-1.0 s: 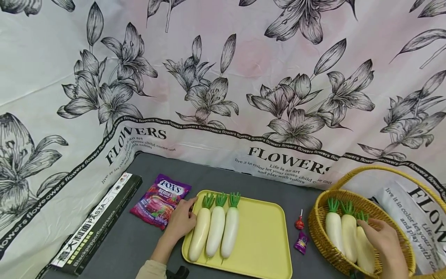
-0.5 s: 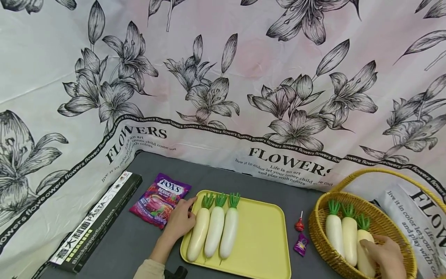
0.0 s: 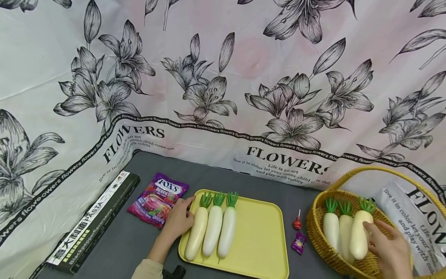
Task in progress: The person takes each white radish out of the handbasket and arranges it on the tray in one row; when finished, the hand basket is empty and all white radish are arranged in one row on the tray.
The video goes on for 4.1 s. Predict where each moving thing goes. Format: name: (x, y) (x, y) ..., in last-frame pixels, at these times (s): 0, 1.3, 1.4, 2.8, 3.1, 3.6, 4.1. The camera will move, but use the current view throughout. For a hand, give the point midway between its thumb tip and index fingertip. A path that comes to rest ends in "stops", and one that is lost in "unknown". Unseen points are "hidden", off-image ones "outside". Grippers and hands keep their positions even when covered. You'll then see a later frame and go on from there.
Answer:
cream-white radish with green top: (360, 234) (299, 222) (298, 222) (257, 222) (250, 224) (245, 226) (242, 228)
right hand: (374, 221) (314, 203) (311, 203) (267, 203) (259, 205) (254, 207) (250, 209)

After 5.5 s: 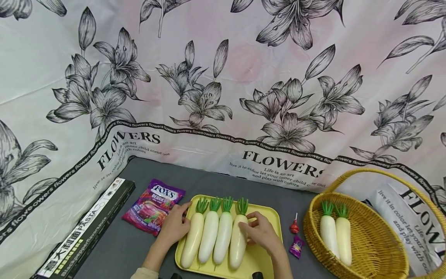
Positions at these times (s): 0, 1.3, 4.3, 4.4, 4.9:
cream-white radish with green top: (344, 240) (344, 240) hidden (337, 220) (326, 220)
right hand: (246, 220) (303, 197) unknown

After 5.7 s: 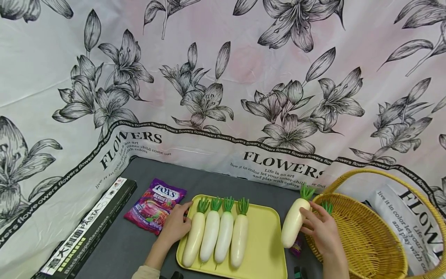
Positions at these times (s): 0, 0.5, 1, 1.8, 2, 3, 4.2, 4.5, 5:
cream-white radish with green top: (294, 223) (276, 226) (258, 232) (256, 237) (256, 238) (255, 242) stops
right hand: (308, 202) (287, 204) (268, 210) (263, 215) (263, 216) (265, 219) (291, 204) (305, 199) (325, 195)

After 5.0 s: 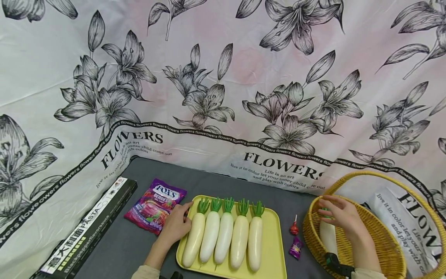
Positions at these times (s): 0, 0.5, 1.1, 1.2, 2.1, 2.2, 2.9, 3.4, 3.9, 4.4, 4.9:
white radish with green top: (328, 236) (328, 236) (328, 236) (328, 236) (330, 234) (332, 233) (337, 228) (331, 225) (319, 226) (297, 223) (277, 231)
right hand: (325, 197) (339, 199) (337, 210) (333, 213) (331, 214) (333, 212) (344, 203) (341, 199) (329, 197) (307, 195) (284, 202)

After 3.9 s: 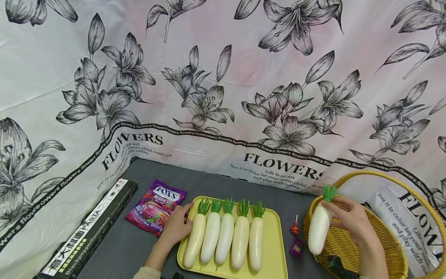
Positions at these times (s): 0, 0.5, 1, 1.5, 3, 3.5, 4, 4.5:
white radish with green top: (319, 228) (297, 225) (277, 232) (271, 242) (271, 247) stops
right hand: (329, 198) (307, 195) (284, 203) (278, 212) (277, 218) (280, 216) stops

